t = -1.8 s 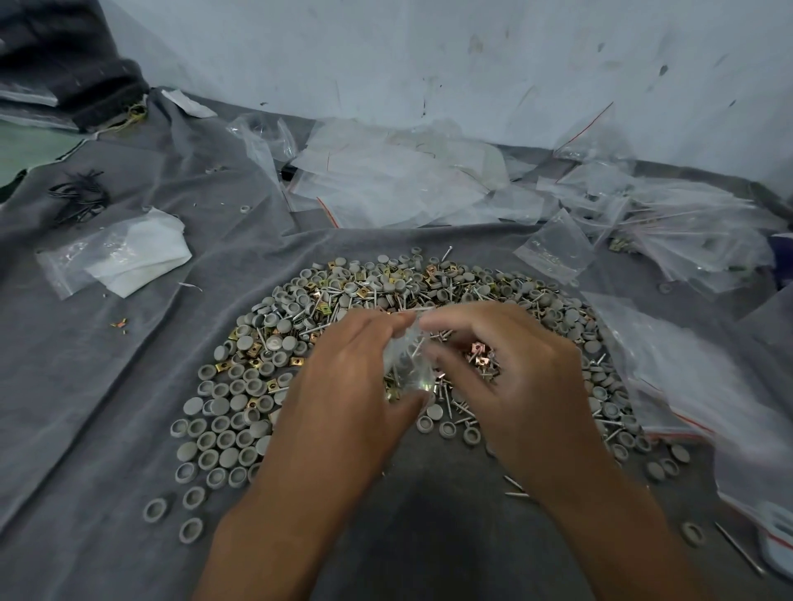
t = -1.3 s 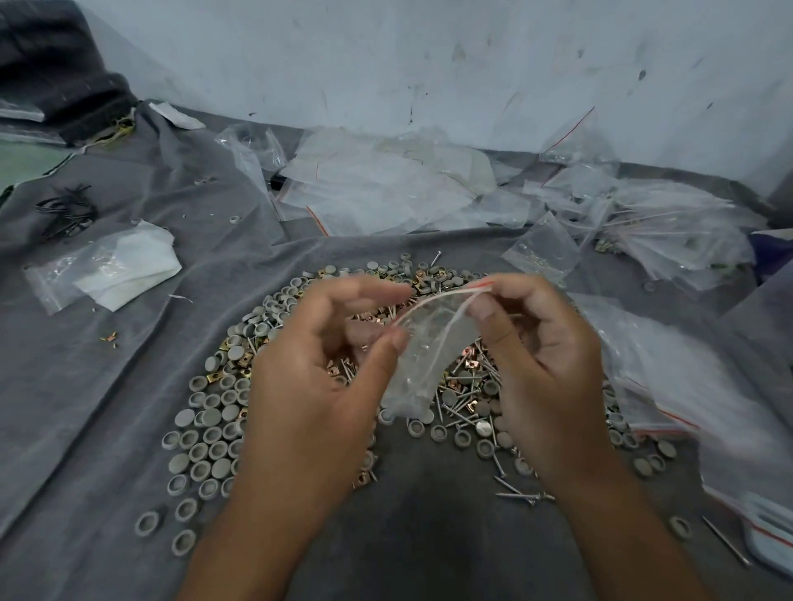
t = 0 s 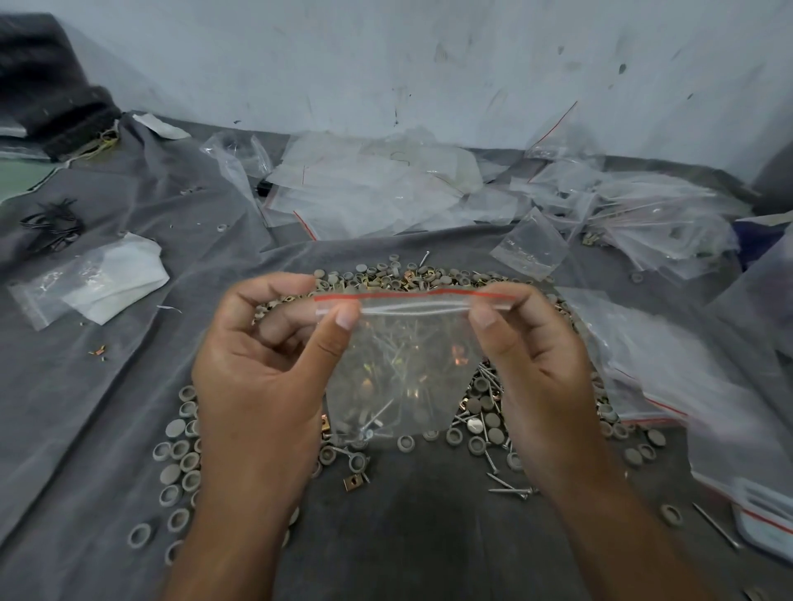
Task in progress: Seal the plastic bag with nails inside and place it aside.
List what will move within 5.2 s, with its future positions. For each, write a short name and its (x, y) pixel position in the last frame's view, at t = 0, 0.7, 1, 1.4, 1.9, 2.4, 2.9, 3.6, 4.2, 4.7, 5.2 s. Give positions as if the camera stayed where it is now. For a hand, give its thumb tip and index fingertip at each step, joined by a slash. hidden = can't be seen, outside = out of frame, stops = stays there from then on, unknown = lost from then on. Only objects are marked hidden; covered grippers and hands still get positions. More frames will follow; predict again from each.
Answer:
clear zip bag with red strip: (399, 366) (421, 375) (415, 386) (419, 384) (421, 387) (416, 389) (423, 376) (428, 387) (429, 386) (431, 389) (429, 368)
left hand: (349, 307)/(309, 282) (417, 332)/(342, 274) (409, 327)/(342, 281) (431, 344)/(368, 279) (416, 340)/(362, 282) (408, 352)/(331, 317) (393, 330)/(326, 329) (411, 341)/(340, 331) (423, 343)/(354, 294) (430, 345)/(350, 296) (383, 334)/(346, 292)
right hand: (476, 309)/(464, 300) (470, 317)/(457, 315) (438, 338)/(462, 312) (440, 342)/(476, 311) (447, 336)/(483, 288) (440, 340)/(479, 278) (452, 333)/(500, 277) (434, 346)/(481, 281) (437, 344)/(480, 279) (456, 333)/(467, 302) (513, 327)/(519, 292)

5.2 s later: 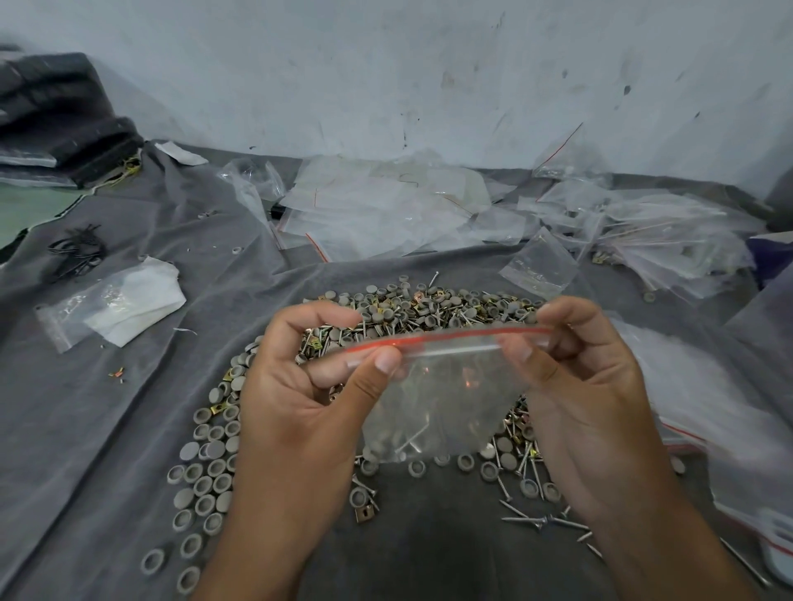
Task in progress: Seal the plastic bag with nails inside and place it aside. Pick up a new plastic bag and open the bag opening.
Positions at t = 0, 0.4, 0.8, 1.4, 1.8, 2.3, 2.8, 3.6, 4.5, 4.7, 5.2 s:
clear zip bag with red strip: (440, 397) (446, 404) (512, 291) (647, 215) hidden hidden hidden hidden hidden hidden hidden
clear zip bag with red strip: hidden hidden hidden hidden hidden (771, 504) (728, 366) (423, 354) (384, 362) (390, 368) (389, 381)
grey plastic caps: hidden hidden hidden hidden hidden hidden hidden hidden (452, 418) (451, 418) (431, 439)
left hand: (394, 365)/(358, 322) (392, 363)/(393, 295) (350, 339)/(339, 265) (315, 352)/(322, 298) (315, 348)/(328, 294) (321, 317)/(326, 273) (381, 341)/(387, 312) (416, 378)/(412, 382) (345, 388)/(385, 358) (376, 379)/(392, 357) (405, 399)/(383, 348)
right hand: (522, 360)/(528, 322) (535, 357)/(536, 325) (565, 168)/(552, 138) (692, 206)/(691, 211) (689, 420)/(686, 380) (777, 477)/(786, 468) (774, 365)/(777, 364) (426, 378)/(432, 364) (454, 445)/(463, 420) (440, 421)/(449, 412) (420, 426)/(430, 424)

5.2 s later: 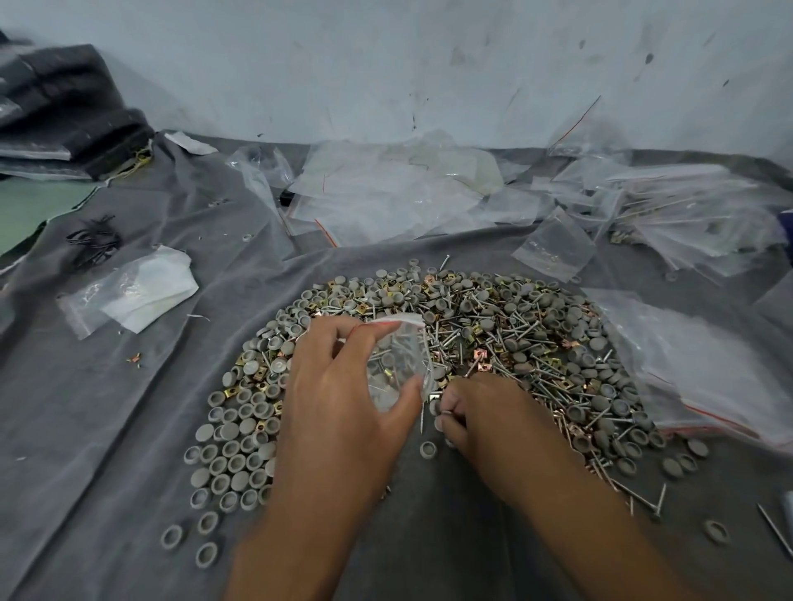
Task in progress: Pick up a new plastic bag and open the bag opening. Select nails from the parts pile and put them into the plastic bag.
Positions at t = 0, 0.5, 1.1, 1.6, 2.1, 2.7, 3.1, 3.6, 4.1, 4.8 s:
clear zip bag with red strip: (399, 362) (400, 363) (402, 366) (385, 362) (388, 364) (393, 371) (379, 360) (371, 359) (380, 367) (376, 359)
grey plastic caps: (442, 421) (460, 356) hidden hidden hidden hidden hidden hidden hidden hidden
grey plastic caps: hidden hidden hidden (458, 440) (426, 455) (404, 353) hidden hidden hidden hidden
left hand: (415, 380)/(392, 329) (425, 377)/(395, 331) (422, 390)/(395, 335) (413, 385)/(383, 330) (412, 386)/(385, 333) (416, 394)/(400, 340) (405, 385)/(376, 330) (402, 380)/(369, 322) (413, 382)/(385, 334) (401, 385)/(372, 330)
right hand: (431, 408)/(442, 406) (435, 358)/(437, 348) (448, 337)/(461, 332) (444, 439)/(442, 424) (408, 449)/(409, 429) (405, 357)/(405, 337) (426, 415)/(419, 388) (404, 399)/(404, 386) (412, 350)/(403, 319) (437, 398)/(438, 382)

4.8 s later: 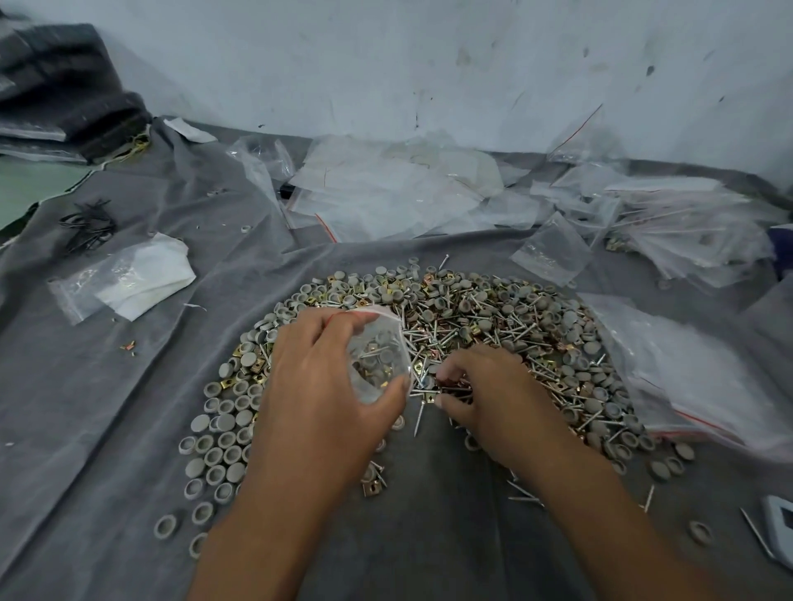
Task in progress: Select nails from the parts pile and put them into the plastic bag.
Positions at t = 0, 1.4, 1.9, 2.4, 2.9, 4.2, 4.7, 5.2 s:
clear zip bag with red strip: (378, 354) (384, 356) (394, 363) (391, 360) (396, 362) (400, 363) (395, 361) (394, 360)
steel nails: hidden (449, 387) (398, 344) hidden hidden hidden hidden hidden
left hand: (402, 380)/(374, 325) (408, 385)/(381, 331) (421, 382)/(398, 328) (414, 377)/(395, 329) (417, 390)/(390, 334) (423, 394)/(399, 333) (414, 389)/(387, 333) (414, 392)/(388, 332)
right hand: (434, 395)/(436, 379) (450, 380)/(449, 383) (419, 353)/(411, 344) (409, 362)/(409, 350) (448, 409)/(448, 401) (458, 358)/(459, 345) (433, 413)/(443, 400) (417, 413)/(422, 414)

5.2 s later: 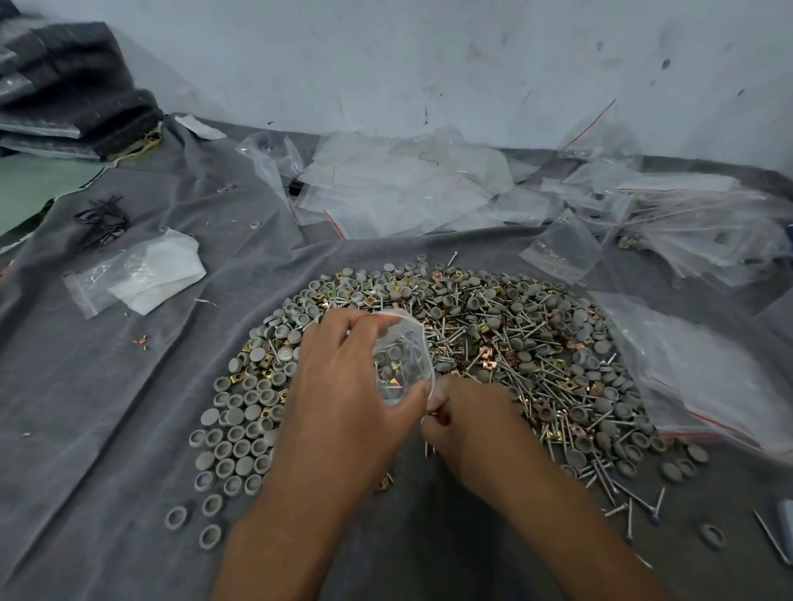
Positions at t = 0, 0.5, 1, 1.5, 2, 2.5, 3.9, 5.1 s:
right hand: (425, 410)/(430, 411) (432, 333)/(435, 315) (475, 377)/(480, 373) (437, 384)/(437, 360) (460, 369)/(475, 325) (453, 321)/(453, 307) (460, 395)/(453, 388) (467, 384)/(470, 380)

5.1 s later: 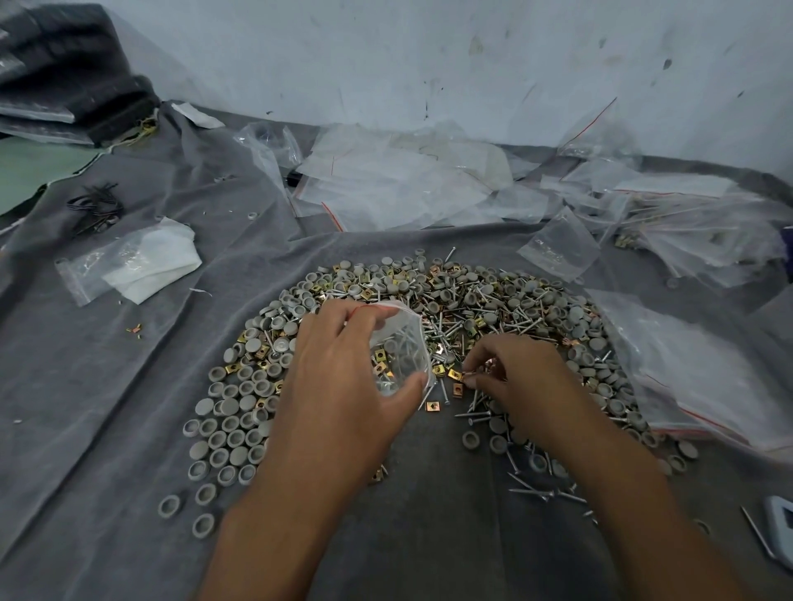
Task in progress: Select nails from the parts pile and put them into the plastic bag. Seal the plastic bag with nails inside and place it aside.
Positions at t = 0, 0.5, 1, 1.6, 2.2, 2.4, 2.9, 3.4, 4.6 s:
clear zip bag with red strip: (399, 349) (403, 349) (405, 352) (397, 349) (395, 349) (393, 348) (395, 348) (401, 351) (439, 357)
left hand: (426, 378)/(398, 317) (424, 379)/(400, 321) (425, 379)/(404, 323) (421, 379)/(393, 321) (420, 377)/(393, 317) (421, 376)/(393, 315) (421, 374)/(395, 315) (423, 376)/(400, 319) (408, 317)/(382, 283)
right hand: (463, 378)/(466, 374) (452, 321)/(458, 314) (424, 324)/(419, 315) (428, 404)/(433, 396) (435, 367)/(439, 362) (442, 362)/(446, 361) (452, 374)/(456, 373) (422, 332)/(430, 325) (508, 304)/(498, 299)

